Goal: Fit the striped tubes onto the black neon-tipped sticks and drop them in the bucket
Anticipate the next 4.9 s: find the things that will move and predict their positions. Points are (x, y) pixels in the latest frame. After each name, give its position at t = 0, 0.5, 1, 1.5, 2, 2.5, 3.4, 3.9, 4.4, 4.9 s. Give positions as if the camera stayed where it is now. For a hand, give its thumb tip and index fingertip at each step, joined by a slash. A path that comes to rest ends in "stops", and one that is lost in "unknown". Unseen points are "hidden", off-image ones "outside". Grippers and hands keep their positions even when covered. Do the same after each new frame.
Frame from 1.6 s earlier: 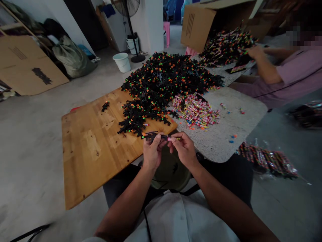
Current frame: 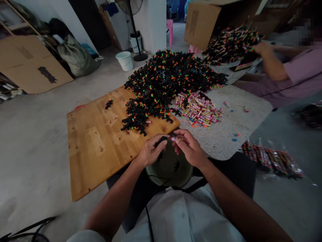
black neon-tipped stick: (160, 141) (163, 144) (164, 146) (166, 151) hidden hidden hidden hidden hidden hidden
pink striped tube: (177, 139) (178, 141) (179, 142) (176, 148) hidden hidden hidden hidden hidden hidden
black neon-tipped stick: hidden hidden hidden hidden (142, 128) (148, 125) (163, 135) (165, 136) (165, 136) (163, 148)
pink striped tube: hidden hidden hidden hidden (195, 122) (191, 121) (175, 132) (174, 134) (175, 134) (172, 143)
left hand: (169, 143)/(171, 139) (172, 145)/(175, 142) (173, 148)/(177, 145) (172, 156)/(174, 153) (143, 126)/(147, 122) (152, 125)/(152, 124) (170, 137)/(169, 128) (171, 141)/(168, 133) (172, 139)/(171, 136) (169, 147)/(168, 149)
right hand: (175, 139)/(173, 135) (176, 140)/(175, 141) (176, 142)/(177, 143) (174, 149)/(173, 150) (193, 122)/(194, 121) (189, 123)/(191, 124) (173, 133)/(174, 133) (172, 134)/(172, 135) (174, 134)/(174, 135) (171, 143)/(171, 144)

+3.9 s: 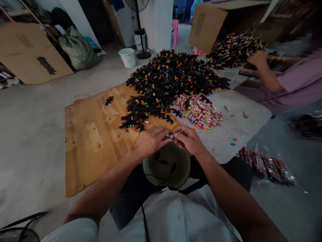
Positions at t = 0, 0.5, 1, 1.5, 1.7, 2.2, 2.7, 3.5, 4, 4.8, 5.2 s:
black neon-tipped stick: (166, 136) (165, 136) (162, 148) hidden hidden hidden hidden hidden hidden hidden hidden
pink striped tube: (175, 134) (176, 135) (171, 143) hidden hidden hidden hidden hidden hidden hidden hidden
black neon-tipped stick: hidden hidden (142, 127) (142, 127) (141, 129) (146, 131) (153, 135) (158, 141) (155, 153) hidden hidden
pink striped tube: hidden hidden hidden hidden hidden (192, 116) (167, 133) (168, 135) (163, 149) hidden hidden
pink striped tube: (147, 122) (147, 122) (147, 122) (147, 122) (147, 122) (147, 122) (147, 122) (147, 122) (147, 122) (150, 124) (160, 131)
left hand: (171, 141)/(169, 133) (173, 139)/(171, 137) (168, 147)/(167, 150) (157, 148)/(161, 145) (141, 132)/(146, 129) unknown
right hand: (173, 134)/(173, 135) (175, 134)/(174, 136) (171, 144)/(170, 145) (195, 122)/(194, 118) (193, 124)/(193, 118) (189, 117)/(189, 117) (165, 133)/(168, 132) (165, 137)/(166, 136) (162, 150)/(162, 150) (153, 126)/(153, 125) (161, 131)/(159, 131)

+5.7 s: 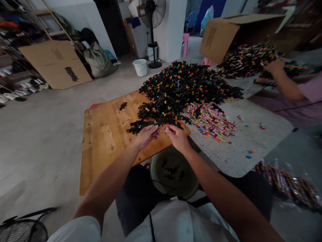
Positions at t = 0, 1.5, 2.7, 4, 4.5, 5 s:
pink striped tube: (170, 130) (171, 139) (183, 143) hidden hidden hidden
black neon-tipped stick: (155, 130) (159, 131) (163, 142) hidden hidden hidden
black neon-tipped stick: hidden hidden hidden (158, 133) (177, 145) (177, 146)
pink striped tube: hidden hidden hidden (215, 134) (195, 141) (192, 148)
left hand: (158, 126)/(158, 129) (166, 132)/(164, 136) (174, 153)/(171, 143) (164, 137)/(161, 132) (182, 150)/(182, 141) (181, 153)/(182, 143)
right hand: (166, 130)/(164, 129) (167, 138)/(167, 137) (179, 142)/(177, 144) (210, 135)/(211, 137) (193, 144)/(189, 141) (190, 150)/(185, 146)

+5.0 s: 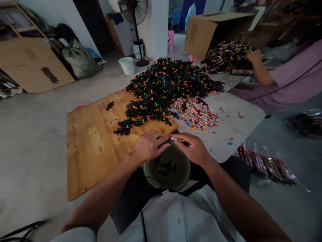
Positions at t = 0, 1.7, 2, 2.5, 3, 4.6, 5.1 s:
black neon-tipped stick: hidden (135, 120) (143, 125) (152, 128) (151, 129) hidden hidden
pink striped tube: hidden (197, 122) (180, 125) (166, 134) (166, 135) hidden hidden
left hand: (168, 146)/(168, 137) (140, 121)/(137, 122) (140, 118)/(142, 119) (152, 123)/(152, 126) (154, 125)/(154, 128) (121, 137)/(125, 133) (125, 137)/(125, 134)
right hand: (175, 141)/(170, 138) (193, 125)/(194, 124) (175, 126)/(179, 127) (163, 133)/(165, 133) (165, 136)/(164, 135) (200, 124)/(200, 121) (197, 123)/(198, 122)

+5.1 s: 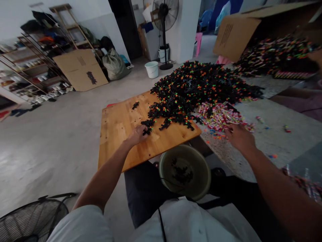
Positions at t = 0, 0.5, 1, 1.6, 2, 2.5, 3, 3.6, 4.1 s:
black neon-tipped stick: (146, 130) (170, 129) (171, 129) (176, 130) (172, 134) hidden hidden hidden hidden
pink striped tube: (228, 128) (182, 138) (185, 139) (187, 141) (185, 144) hidden hidden hidden hidden
black neon-tipped stick: hidden (146, 136) (146, 136) (146, 136) (146, 136) (146, 136) (145, 136) (156, 134) (168, 135)
pink striped tube: hidden hidden hidden hidden hidden hidden (217, 126) (206, 128) (181, 144)
left hand: (147, 135)/(147, 132) (171, 125)/(168, 126) (174, 126)/(171, 127) (180, 136)/(179, 132) (183, 145)/(183, 141) unknown
right hand: (225, 130)/(225, 130) (180, 139)/(178, 138) (183, 138)/(181, 139) (184, 139)/(183, 142) (184, 145)/(182, 148) (200, 160)/(198, 162) (220, 128)/(216, 123) (203, 131)/(203, 129) (179, 145)/(178, 144)

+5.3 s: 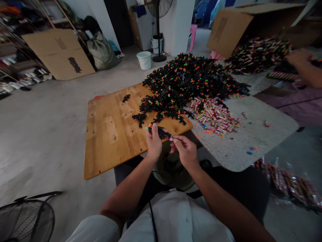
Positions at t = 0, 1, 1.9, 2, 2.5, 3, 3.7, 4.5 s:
pink striped tube: (174, 139) (176, 140) (185, 151) (187, 153) hidden hidden hidden hidden
black neon-tipped stick: hidden (142, 117) (142, 117) (142, 117) (142, 117) (150, 118) (170, 121) (171, 120)
pink striped tube: hidden hidden hidden hidden (217, 131) (210, 131) (173, 135) hidden
left hand: (154, 123)/(160, 128) (175, 143)/(174, 142) (159, 139)/(156, 134) (154, 136)/(150, 131) (144, 127)/(146, 124) unknown
right hand: (174, 139)/(172, 139) (177, 140)/(174, 141) (186, 148)/(184, 150) (186, 151)/(184, 152) (217, 131)/(216, 130) (206, 130)/(207, 129) (171, 136)/(171, 134) unknown

